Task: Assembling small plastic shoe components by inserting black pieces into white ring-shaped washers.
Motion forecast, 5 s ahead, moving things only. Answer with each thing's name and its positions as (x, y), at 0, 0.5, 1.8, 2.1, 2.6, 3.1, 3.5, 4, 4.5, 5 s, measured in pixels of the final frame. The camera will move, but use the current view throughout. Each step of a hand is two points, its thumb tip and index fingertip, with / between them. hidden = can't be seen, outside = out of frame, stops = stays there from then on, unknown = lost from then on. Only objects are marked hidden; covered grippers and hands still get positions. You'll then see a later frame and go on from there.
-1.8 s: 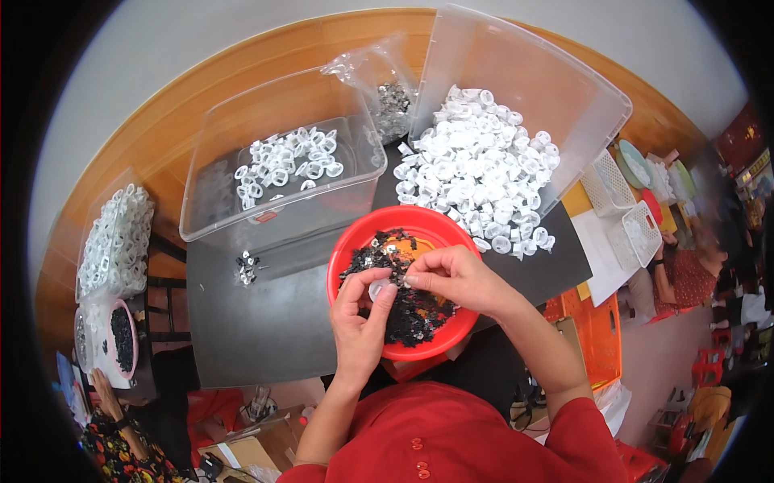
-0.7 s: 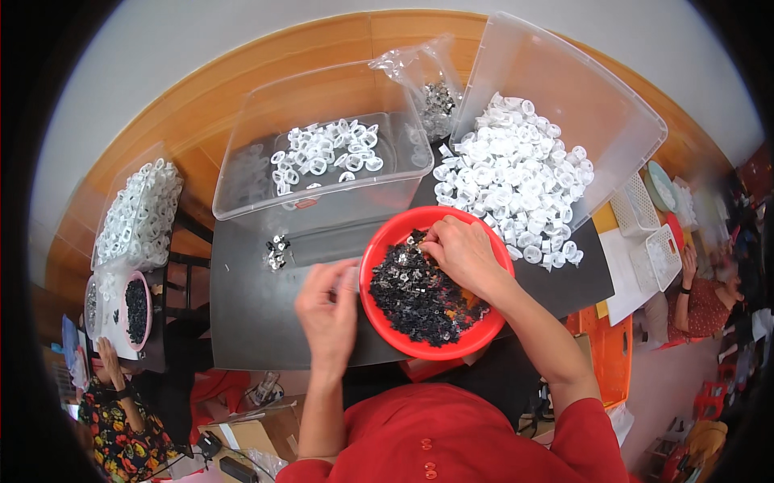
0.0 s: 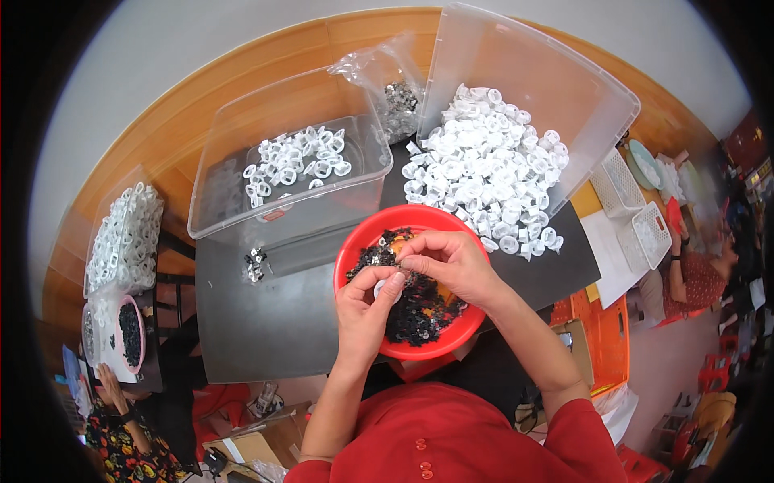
white plastic ring washer: (381, 289) (386, 292) (409, 279) (413, 282) (410, 287) (409, 282) (393, 284) (395, 288) (408, 285) (378, 283)
small metal clip: (398, 266) (411, 271) (413, 281) (413, 283) (411, 283) (410, 284) (394, 284) hidden hidden hidden
left hand: (400, 275)/(403, 273) (406, 280)/(402, 275) (401, 282)/(402, 258) (398, 284)/(404, 264) (406, 290)/(407, 269) (399, 284)/(402, 259) (386, 288)/(387, 263) (401, 292)/(398, 276) (423, 278)/(423, 273) (386, 273)/(390, 269)
right hand: (407, 261)/(401, 261) (413, 269)/(407, 272) (427, 291)/(426, 284) (436, 279)/(432, 268) (427, 284)/(423, 280) (434, 279)/(431, 276) (459, 254)/(463, 250) (448, 251)/(451, 249) (433, 257)/(427, 262) (437, 253)/(435, 248)

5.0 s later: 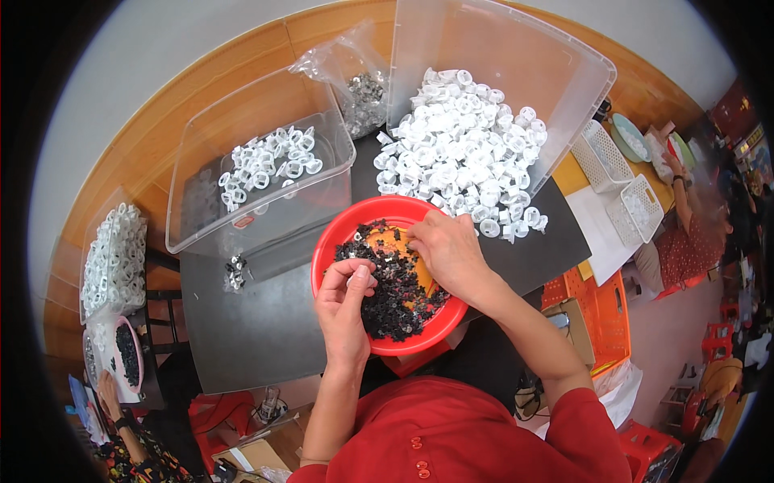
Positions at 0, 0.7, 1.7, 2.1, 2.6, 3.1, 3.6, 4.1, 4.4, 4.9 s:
white plastic ring washer: (354, 280) (376, 284) (364, 292) (366, 292) (370, 292) (371, 295) (370, 297) (395, 283) (394, 284) (388, 287)
small black insert: hidden (391, 267) (385, 277) (386, 281) (392, 286) (394, 284) (396, 283) (398, 282) hidden hidden
left hand: (362, 269)/(366, 264) (382, 271)/(388, 263) (377, 278)/(383, 276) (377, 278)/(384, 275) (383, 282)/(391, 277) (389, 285)/(394, 282) (390, 287)/(397, 285) (380, 281)/(397, 262) (380, 284)/(392, 267) (378, 290)/(386, 276)
right hand: (415, 243)/(413, 238) (401, 266)/(399, 260) (401, 279)/(399, 269) (403, 285)/(402, 276) (403, 290)/(396, 277) (411, 291)/(411, 283) (414, 292)/(413, 288) (415, 284)/(421, 278) (408, 295)/(413, 285) (401, 297)/(399, 287)

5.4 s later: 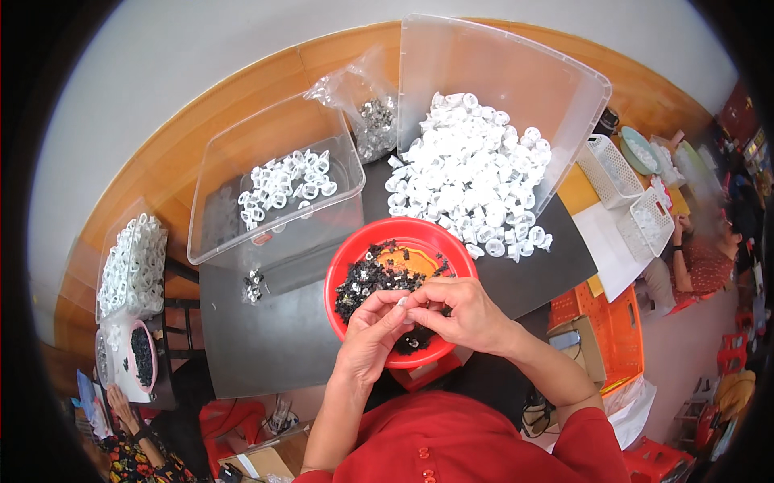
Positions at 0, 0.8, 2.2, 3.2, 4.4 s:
white plastic ring washer: hidden hidden (407, 290) (360, 294) (364, 299)
left hand: (399, 305)/(402, 294) (314, 275)/(348, 270) (397, 296)/(402, 269) (346, 298)/(350, 274) (374, 295)/(374, 284)
right hand: (414, 311)/(414, 305) (387, 209)/(398, 204) (431, 301)/(439, 292) (439, 269)/(437, 265) (387, 284)/(385, 293)

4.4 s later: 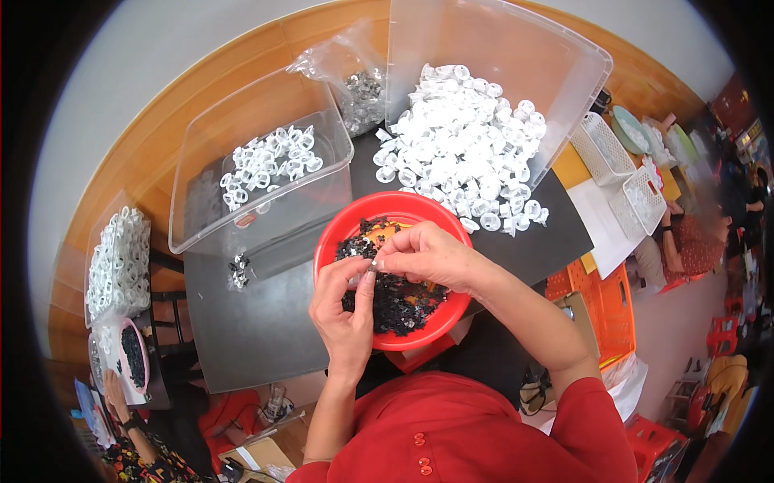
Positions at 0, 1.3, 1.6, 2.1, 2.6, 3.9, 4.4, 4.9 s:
white plastic ring washer: (357, 279) (388, 273) (380, 277) (366, 267) hidden (383, 279) (393, 282) (394, 276)
small metal clip: (373, 266) (390, 275) (380, 278) hidden hidden hidden hidden hidden
left hand: (367, 274)/(366, 262) (381, 280)/(369, 250) (368, 282)/(359, 252) (358, 266)/(356, 244) (352, 273)/(350, 247) (372, 271)/(381, 263) (383, 275)/(389, 270) (378, 277)/(389, 258)
right hand: (380, 262)/(378, 271) (403, 282)/(403, 277) (402, 275)/(400, 264) (377, 265)/(378, 262) (367, 273)/(370, 269) (407, 256)/(402, 247) (410, 279)/(408, 268) (413, 277)/(415, 270)

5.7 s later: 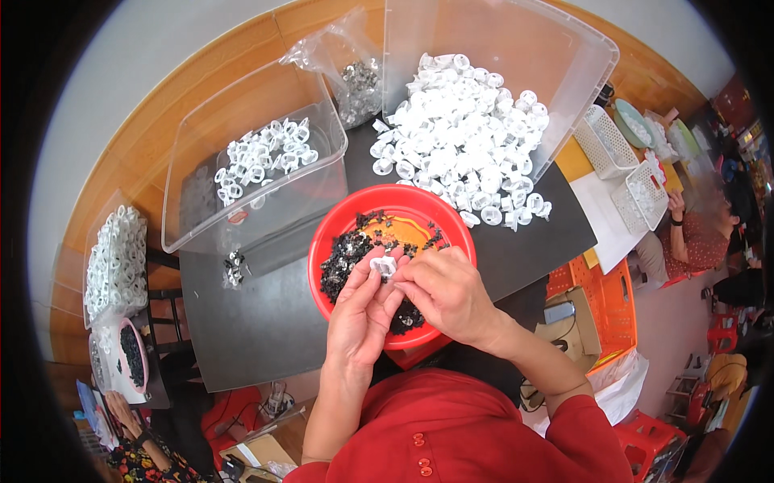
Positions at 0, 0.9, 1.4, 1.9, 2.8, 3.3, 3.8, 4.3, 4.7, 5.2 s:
white plastic ring washer: (383, 267) (388, 260) (385, 260) (381, 273) (389, 287) (388, 291) (396, 276) (384, 282) (380, 283) (384, 277)
small black insert: hidden hidden hidden (393, 272) (394, 265) (396, 267) (398, 269) (384, 286) hidden hidden
left hand: (373, 271)/(381, 248) (364, 262)/(384, 243) (371, 264)/(379, 243) (365, 262)/(376, 251) (380, 267)/(392, 255) (382, 270)/(394, 258) (380, 277)/(392, 254) (366, 282)/(382, 259) (378, 290)/(377, 265) (376, 282)/(380, 264)
right hand: (405, 284)/(406, 278) (404, 280)/(400, 271) (400, 279)/(397, 269) (404, 278)/(405, 267) (414, 273)/(411, 262) (406, 276)/(406, 267) (410, 274)/(415, 268) (402, 296)/(404, 289) (395, 298)/(400, 288) (399, 291)/(398, 282)

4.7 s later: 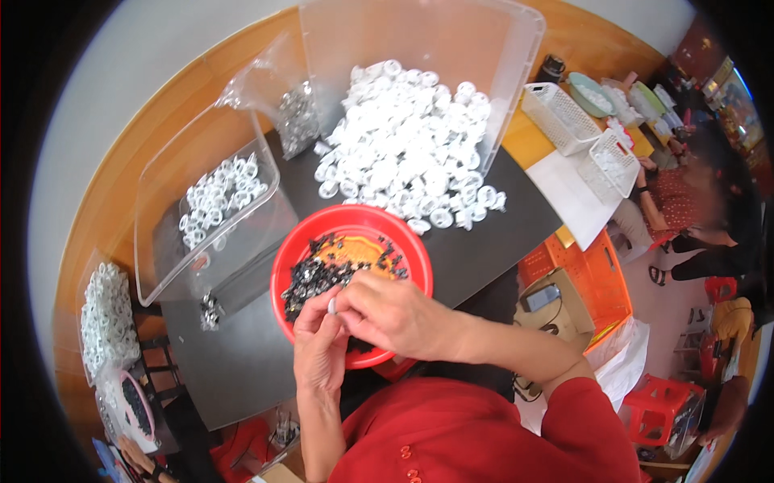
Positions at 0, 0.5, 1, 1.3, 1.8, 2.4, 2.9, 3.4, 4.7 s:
white plastic ring washer: (334, 307) (338, 300) (334, 286) (332, 277) hidden hidden hidden hidden hidden
white plastic ring washer: (487, 194) (487, 194) (487, 194) (487, 194) (487, 194) (431, 267) (360, 303) (338, 309) (299, 322)
left hand: (334, 314)/(331, 289) (332, 306)/(335, 287) (320, 296)/(334, 280) (326, 279)/(324, 248) (273, 268)/(290, 248) (391, 300)/(386, 267) (366, 319)/(352, 284) (340, 319)/(332, 293) (296, 327)/(292, 305)
right hand: (348, 320)/(351, 310) (353, 312)/(349, 304) (351, 313)/(349, 305) (415, 280)/(418, 274) (496, 212)/(505, 187) (433, 277)/(427, 245) (374, 321)/(351, 287) (355, 322)/(332, 292) (337, 277)/(341, 272)

